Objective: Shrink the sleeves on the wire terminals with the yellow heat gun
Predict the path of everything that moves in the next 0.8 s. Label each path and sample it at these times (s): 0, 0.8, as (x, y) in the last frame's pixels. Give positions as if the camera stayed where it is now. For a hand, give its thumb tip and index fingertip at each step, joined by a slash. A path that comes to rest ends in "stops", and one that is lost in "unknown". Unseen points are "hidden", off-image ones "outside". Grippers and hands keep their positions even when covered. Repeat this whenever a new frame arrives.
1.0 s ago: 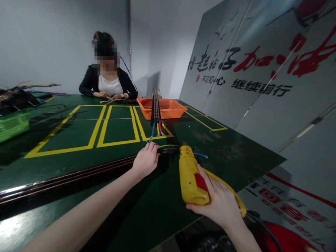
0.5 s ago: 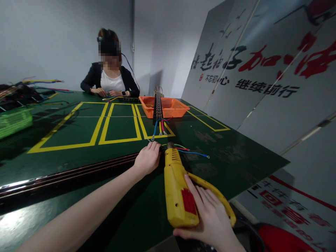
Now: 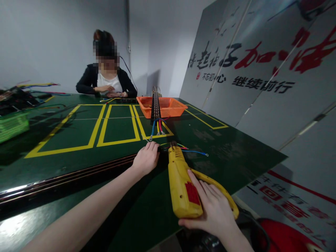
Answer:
yellow heat gun: (184, 185) (192, 179)
right hand: (179, 222)/(193, 170) (185, 204)/(201, 167)

